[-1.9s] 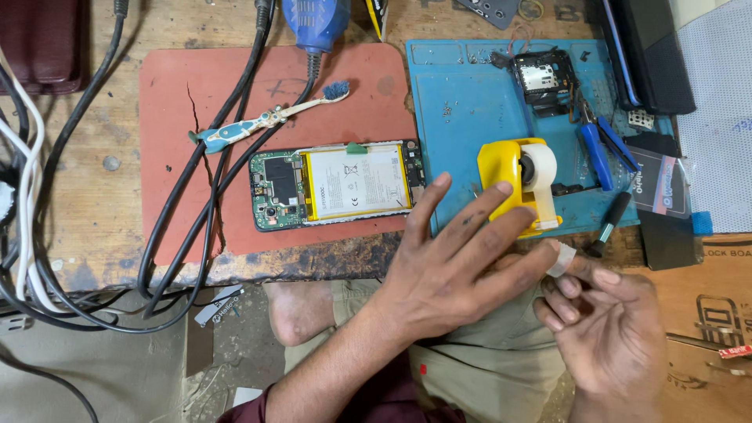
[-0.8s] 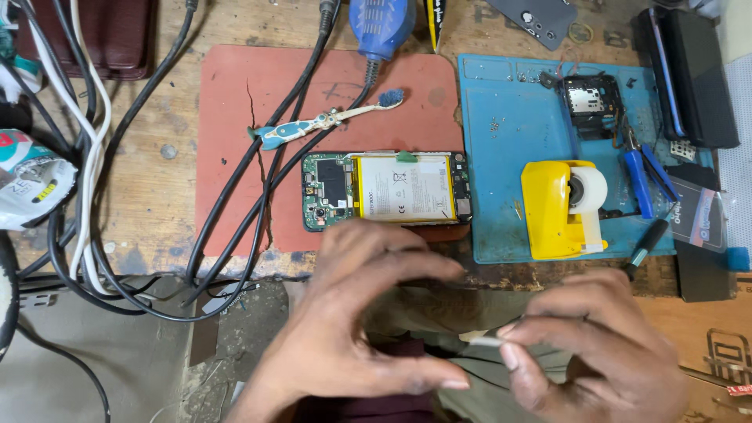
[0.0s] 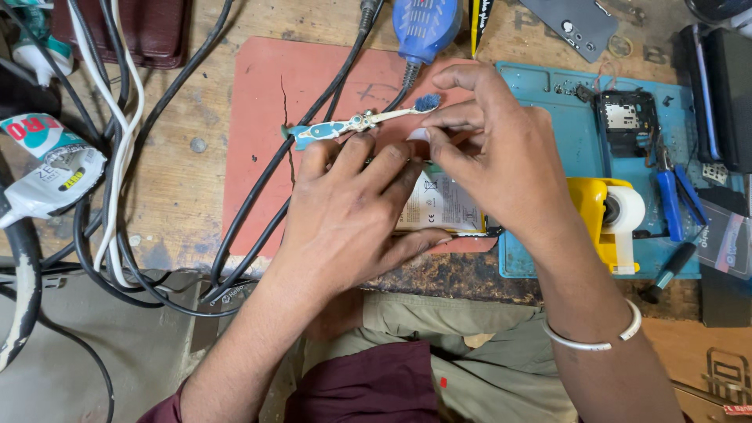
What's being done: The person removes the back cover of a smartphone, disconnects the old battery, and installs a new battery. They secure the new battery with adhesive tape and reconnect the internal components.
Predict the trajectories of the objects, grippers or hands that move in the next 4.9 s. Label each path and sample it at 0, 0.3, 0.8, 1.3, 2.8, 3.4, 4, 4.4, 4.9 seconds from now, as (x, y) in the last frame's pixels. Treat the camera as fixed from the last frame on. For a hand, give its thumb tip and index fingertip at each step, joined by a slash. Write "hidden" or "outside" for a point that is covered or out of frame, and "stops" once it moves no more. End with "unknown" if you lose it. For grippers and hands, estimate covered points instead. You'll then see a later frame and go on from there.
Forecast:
small piece of translucent tape: (418, 136) (410, 149) (409, 169) (408, 174) (427, 181) hidden hidden hidden hidden
small piece of translucent tape: hidden hidden hidden hidden hidden hidden hidden (646, 284) (632, 295)
left hand: (441, 237)/(410, 157) (443, 245)/(405, 164) (444, 246)/(400, 190) (443, 250)/(396, 195) (436, 242)/(399, 170) (541, 297)/(530, 201) (617, 291)/(667, 199) (614, 292)/(665, 201) (668, 293)/(663, 196)
right hand: (429, 135)/(439, 76) (423, 147)/(433, 87) (421, 161)/(435, 97) (425, 182)/(429, 108) (456, 236)/(455, 159) (708, 277)/(676, 266) (660, 254)/(642, 258) (672, 280)/(664, 287) (651, 289)/(635, 288)

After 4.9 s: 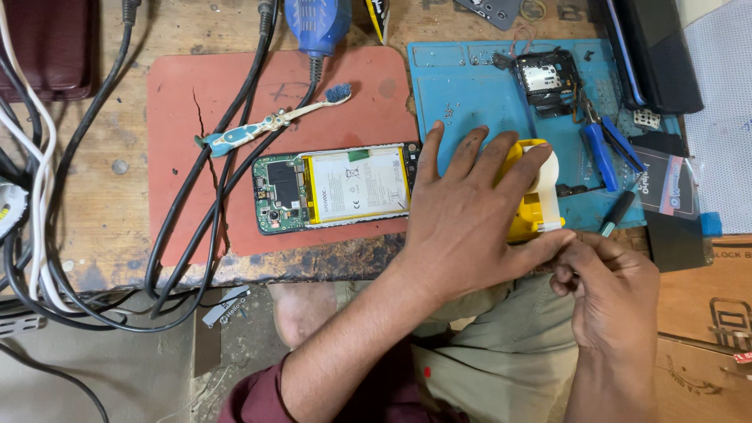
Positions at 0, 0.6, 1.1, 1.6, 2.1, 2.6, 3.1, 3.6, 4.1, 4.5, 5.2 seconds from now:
small piece of translucent tape: (554, 249) (542, 262) (501, 253) (476, 206) (458, 183) (380, 237) (350, 227) (350, 226) (352, 227) (376, 203) (328, 160)
left hand: (562, 238)/(540, 144) (476, 190)/(433, 109) (382, 219)/(349, 159) (376, 222)/(351, 171) (373, 220)/(356, 180) (366, 214)/(338, 168) (342, 215)/(331, 158) (340, 215)/(331, 161) (340, 216)/(331, 162) (343, 223)/(332, 186) (350, 225)/(333, 200)
right hand: (574, 241)/(562, 242) (553, 268)/(553, 265) (502, 268)/(515, 258) (468, 223)/(522, 193) (445, 209)/(485, 184) (389, 247)/(422, 192) (386, 241)/(405, 219) (392, 234)/(405, 219) (370, 249)/(370, 241) (387, 199)/(396, 190) (342, 159)/(338, 123)

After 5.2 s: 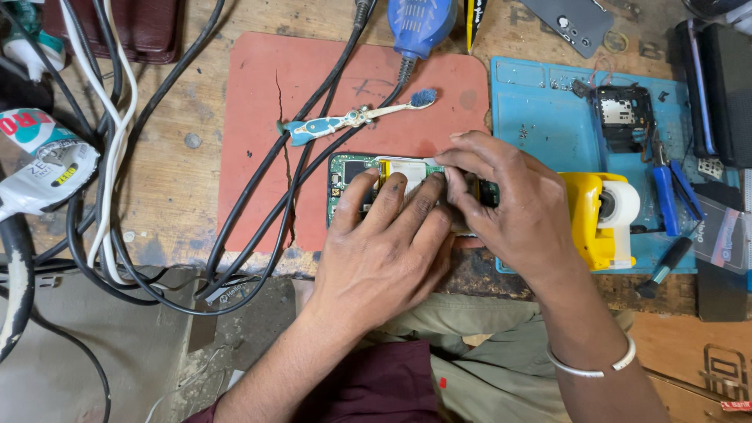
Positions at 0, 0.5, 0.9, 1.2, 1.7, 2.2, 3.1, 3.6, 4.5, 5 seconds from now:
small piece of translucent tape: (437, 172) (440, 182) (439, 191) hidden hidden hidden hidden hidden hidden hidden
left hand: (445, 240)/(434, 213) (444, 234)/(430, 221) (446, 233)/(433, 212) (451, 239)/(450, 167) (444, 237)/(459, 176) (440, 238)/(462, 181) (436, 238)/(443, 213) (438, 237)/(443, 210) (438, 237)/(438, 208) (463, 224)/(452, 194)
right hand: (445, 171)/(466, 137) (453, 186)/(470, 149) (456, 207)/(463, 153) (469, 218)/(468, 147) (513, 240)/(542, 174) (505, 265)/(535, 210) (484, 241)/(506, 196) (487, 245)/(514, 192) (500, 241)/(496, 216) (488, 349)/(513, 314)

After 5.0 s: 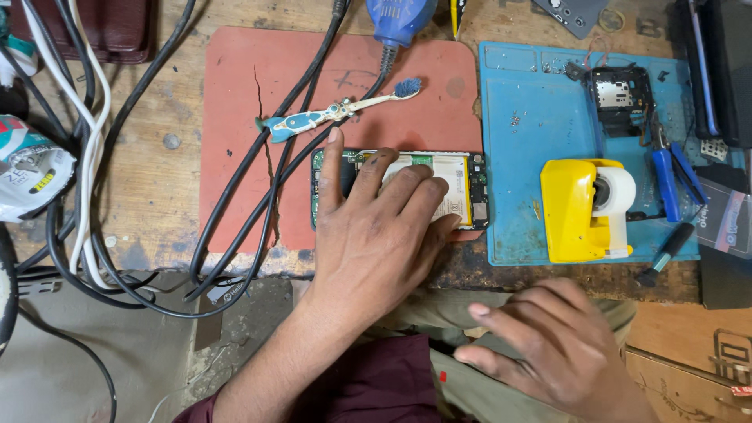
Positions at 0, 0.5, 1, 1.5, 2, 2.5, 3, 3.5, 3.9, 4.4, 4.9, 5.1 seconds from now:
small piece of translucent tape: hidden hidden hidden (632, 263) (615, 266) (592, 295) (564, 330) (541, 324) (572, 292) (515, 155) (517, 141) (508, 153)
left hand: (446, 218)/(433, 188) (584, 277)/(593, 181) (606, 268)/(650, 185) (598, 269)/(631, 174) (612, 276)/(614, 169) (640, 265)/(619, 172) (572, 361)/(569, 315) (519, 342)/(533, 319) (447, 259)/(439, 187) (456, 236)/(450, 141) (447, 222)/(440, 138) (437, 232)/(438, 145)
right hand: (475, 347)/(497, 311) (659, 249)/(642, 240) (643, 246)/(630, 240) (653, 265)/(651, 277) (640, 282)/(629, 288) (608, 285)/(603, 279) (615, 373)/(583, 339) (552, 356)/(565, 322) (568, 304)/(593, 297) (452, 250)/(530, 166) (460, 227)/(529, 154) (459, 225)/(522, 165)

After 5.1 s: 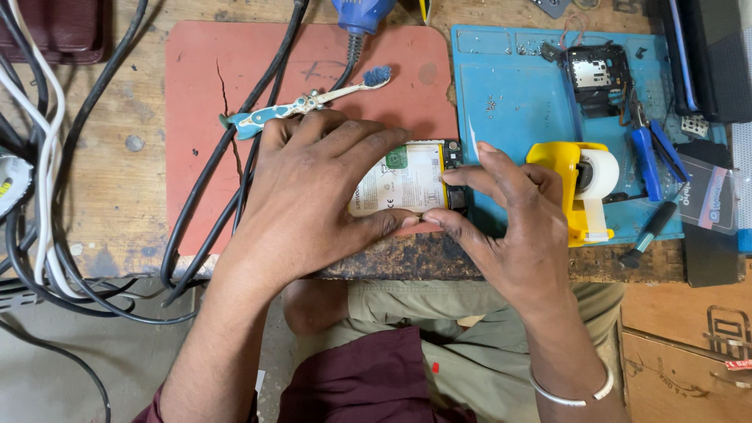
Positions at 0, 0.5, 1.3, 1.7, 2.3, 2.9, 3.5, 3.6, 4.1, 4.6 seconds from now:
small piece of translucent tape: (474, 137) (465, 141) (483, 107) (479, 108) (431, 214) (432, 207) (430, 202) (431, 201) hidden hidden
left hand: (405, 223)/(400, 132) (408, 211)/(402, 143) (408, 240)/(420, 205) (402, 236)/(418, 210) (408, 237)/(410, 210) (421, 223)/(411, 205) (418, 217)/(407, 202) (417, 217)/(404, 202) (414, 243)/(412, 203) (429, 264)/(417, 192)
right hand: (431, 215)/(486, 149) (436, 205)/(483, 149) (433, 207)/(493, 124) (436, 201)/(488, 122) (443, 230)/(449, 208) (439, 220)/(448, 202) (440, 217)/(445, 196) (438, 217)/(443, 194) (437, 209)/(459, 159) (436, 193)/(454, 161)

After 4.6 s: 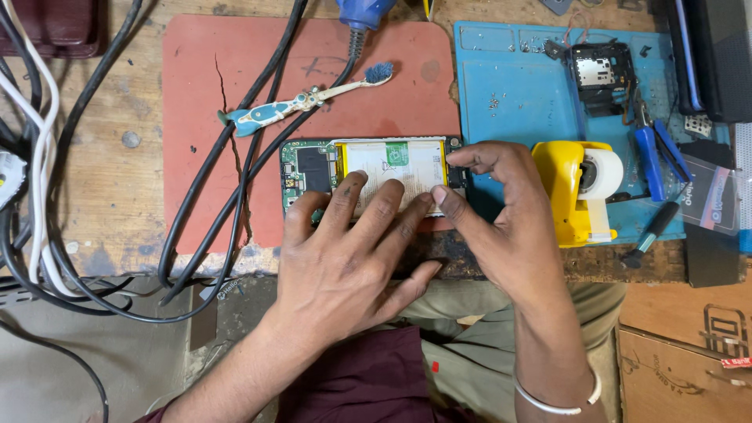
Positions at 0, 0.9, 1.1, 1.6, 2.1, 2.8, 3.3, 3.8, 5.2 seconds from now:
small piece of translucent tape: hidden hidden hidden hidden (603, 228) hidden hidden (472, 308) (370, 214)
left hand: (431, 265)/(420, 193) (394, 286)/(377, 243) (456, 286)/(449, 226) (585, 256)/(636, 166) (582, 258)/(629, 159) (612, 256)/(623, 154) (625, 250)/(644, 155) (477, 348)/(485, 297) (358, 228)/(341, 212)
right hand: (439, 193)/(458, 160) (499, 252)/(525, 210) (672, 230)/(651, 219) (637, 231)/(612, 228) (636, 223)/(630, 230) (623, 262)/(609, 268) (585, 278)/(584, 271) (496, 333)/(501, 307) (386, 223)/(395, 205)

